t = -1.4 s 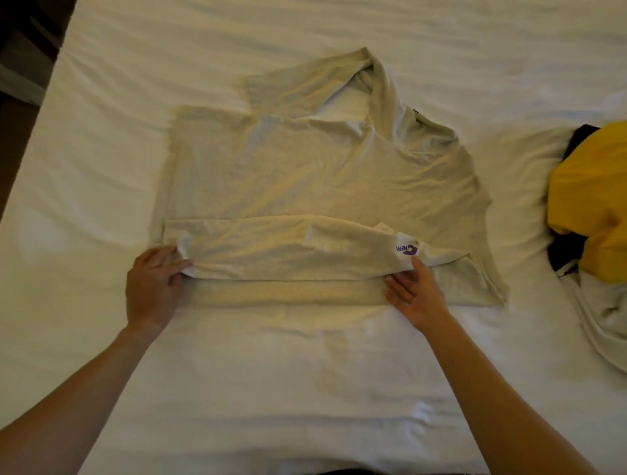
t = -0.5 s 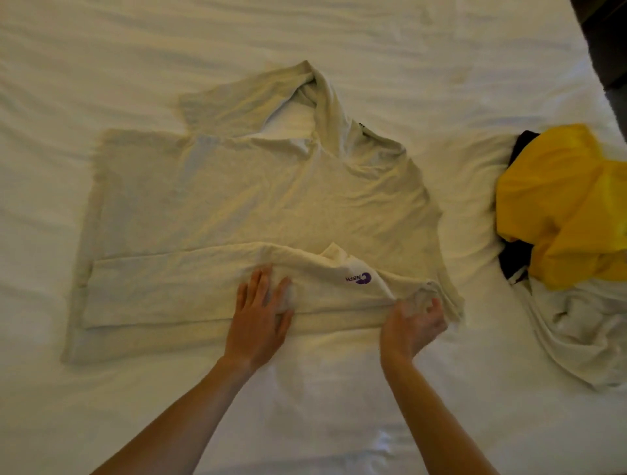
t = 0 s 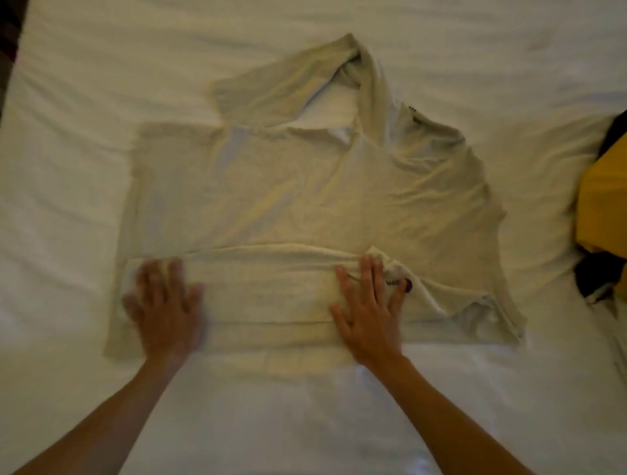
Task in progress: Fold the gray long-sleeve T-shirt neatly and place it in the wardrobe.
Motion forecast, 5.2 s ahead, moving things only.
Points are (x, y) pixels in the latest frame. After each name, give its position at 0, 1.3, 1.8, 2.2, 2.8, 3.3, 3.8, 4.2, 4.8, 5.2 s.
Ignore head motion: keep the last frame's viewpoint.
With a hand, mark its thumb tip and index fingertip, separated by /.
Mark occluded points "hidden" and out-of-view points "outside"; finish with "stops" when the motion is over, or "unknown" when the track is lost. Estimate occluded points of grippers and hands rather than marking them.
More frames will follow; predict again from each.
gray long-sleeve T-shirt: (313, 230) (319, 259) (320, 268) (303, 265) (306, 262) (323, 261) (340, 261) (331, 263) (308, 267) (309, 266)
left hand: (195, 291)/(176, 271) (260, 222)/(260, 220) (177, 191)/(183, 187) (126, 243)/(127, 230) (180, 243)/(176, 228) (372, 156)/(360, 177) (368, 88)/(370, 77) (169, 173)/(176, 172) (159, 217)/(157, 209) (133, 232)/(125, 224)
right hand: (336, 306)/(345, 270) (444, 228)/(443, 227) (280, 258)/(279, 214) (288, 250)/(296, 229) (335, 239)/(332, 222) (388, 229)/(413, 208) (395, 234)/(423, 203) (409, 244)/(415, 241) (357, 239)/(352, 221) (316, 291)/(322, 244)

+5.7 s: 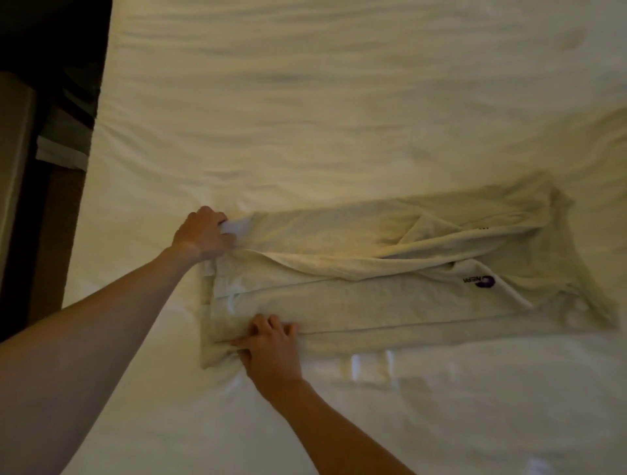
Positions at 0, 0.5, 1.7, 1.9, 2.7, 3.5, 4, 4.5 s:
gray long-sleeve T-shirt: (392, 274) (445, 270) (418, 299) (397, 360) (425, 310) (464, 358) (467, 362) outside
left hand: (234, 233)/(222, 234) (358, 183)/(338, 197) (255, 316)/(261, 320) (283, 357)/(269, 333) (392, 218)/(366, 225) (441, 330)/(415, 290) (493, 315)/(486, 296) (613, 190)/(576, 180)
right hand: (240, 350)/(235, 342) (366, 339)/(369, 328) (315, 404)/(327, 420) outside (523, 328)/(523, 340) (563, 395)/(553, 411) (513, 415)/(497, 398) outside

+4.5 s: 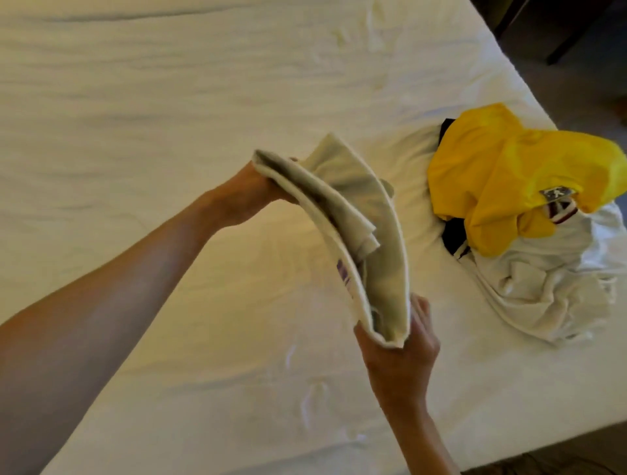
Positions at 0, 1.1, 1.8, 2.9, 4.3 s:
gray long-sleeve T-shirt: (358, 235) (262, 348) (265, 347) (255, 350) (212, 290)
left hand: (310, 194)/(309, 189) (192, 372)/(190, 383) (178, 339)/(188, 347) (218, 364)/(182, 352) (109, 255)/(128, 258)
right hand: (363, 319)/(371, 305) (326, 330)/(339, 319) (327, 300)/(328, 317) (272, 354)/(281, 316) (290, 220)/(298, 233)

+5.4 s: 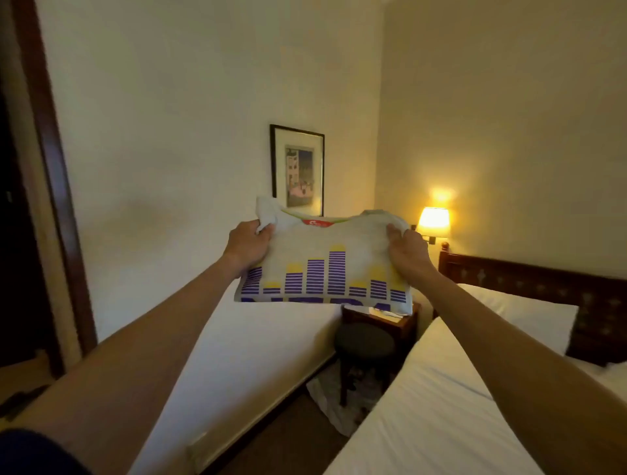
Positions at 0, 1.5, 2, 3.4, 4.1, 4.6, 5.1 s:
gray long-sleeve T-shirt: (325, 262) outside outside outside outside outside outside
left hand: (271, 222)/(271, 236) outside outside outside outside outside outside
right hand: (392, 222)/(392, 239) (13, 252)/(8, 265) outside outside outside outside outside

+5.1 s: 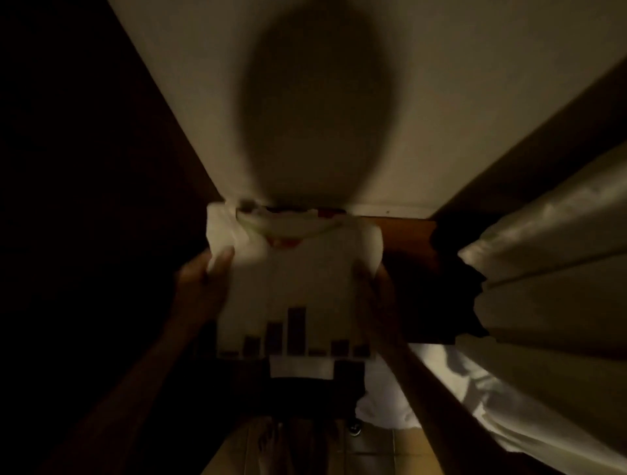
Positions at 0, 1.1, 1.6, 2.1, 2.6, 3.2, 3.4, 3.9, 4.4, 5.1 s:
gray long-sleeve T-shirt: (292, 286) (281, 291) (278, 295) (277, 293) (278, 288) (276, 286) (276, 286) (278, 287) (276, 281) (285, 265)
left hand: (226, 252)/(229, 274) (227, 288)/(211, 278) (285, 315)/(290, 280) (297, 326)/(294, 279) (291, 309)/(293, 279) (292, 306)/(293, 277) (291, 306)/(293, 276) (273, 326)/(283, 285) (280, 286)/(275, 262) (254, 249)/(243, 228)
right hand: (360, 267)/(355, 261) (312, 319)/(327, 293) (321, 315)/(317, 293) (325, 302)/(318, 290) (322, 309)/(319, 286) (315, 326)/(317, 291) (317, 315)/(317, 288) (312, 318)/(317, 294) (291, 288)/(299, 264) (306, 263)/(326, 237)

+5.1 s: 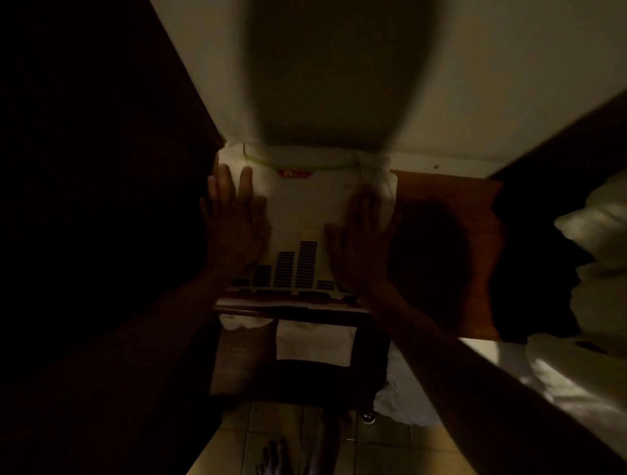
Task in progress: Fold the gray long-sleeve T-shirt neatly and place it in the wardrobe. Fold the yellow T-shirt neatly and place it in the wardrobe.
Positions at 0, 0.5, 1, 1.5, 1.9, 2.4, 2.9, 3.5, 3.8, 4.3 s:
gray long-sleeve T-shirt: (304, 223) (295, 254) (295, 254) (295, 254) (295, 254) (295, 254) hidden hidden hidden hidden
left hand: (259, 201)/(246, 173) (241, 261)/(224, 243) (192, 215)/(177, 203) unknown
right hand: (330, 224)/(358, 191) (344, 256)/(367, 221) (448, 243)/(442, 217) unknown

